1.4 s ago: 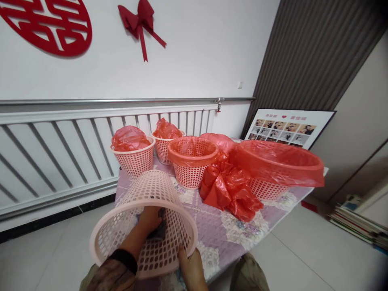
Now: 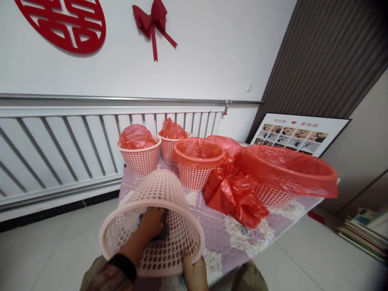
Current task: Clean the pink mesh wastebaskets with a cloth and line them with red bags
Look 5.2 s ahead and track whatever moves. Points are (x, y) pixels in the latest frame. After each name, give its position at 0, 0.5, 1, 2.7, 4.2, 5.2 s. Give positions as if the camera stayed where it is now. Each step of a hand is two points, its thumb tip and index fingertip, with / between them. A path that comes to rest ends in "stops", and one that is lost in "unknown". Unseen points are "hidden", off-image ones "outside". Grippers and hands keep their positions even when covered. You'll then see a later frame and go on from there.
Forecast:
pink mesh wastebasket without liner: (154, 222) (146, 221) (154, 219) (154, 222) (151, 223) (159, 221)
dark gray cleaning cloth: (158, 226) (153, 247) (164, 248) (159, 227) (159, 230) (174, 259)
left hand: (162, 221)/(164, 211) (149, 269)/(158, 244) (162, 260)/(167, 239) (162, 228)/(165, 217) (163, 223)/(166, 211) (167, 288)/(179, 257)
right hand: (184, 245)/(180, 243) (176, 254)/(176, 243) (178, 251)/(177, 247) (180, 251)/(179, 245) (180, 252)/(178, 246) (186, 245)/(186, 236)

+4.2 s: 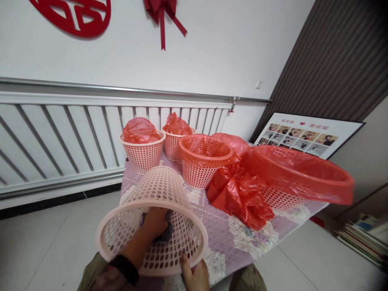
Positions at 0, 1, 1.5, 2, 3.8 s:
pink mesh wastebasket without liner: (154, 219) (163, 218) (162, 219) stops
dark gray cleaning cloth: (162, 226) (176, 257) (165, 233) (169, 217) (165, 223)
left hand: (166, 220)/(169, 208) (169, 286)/(182, 255) (164, 215)/(167, 204) (175, 211)/(173, 203) (171, 218)/(172, 207)
right hand: (183, 251)/(180, 244) (191, 246)/(190, 235) (188, 248)/(187, 238) (187, 249)/(185, 243) (189, 248)/(186, 241)

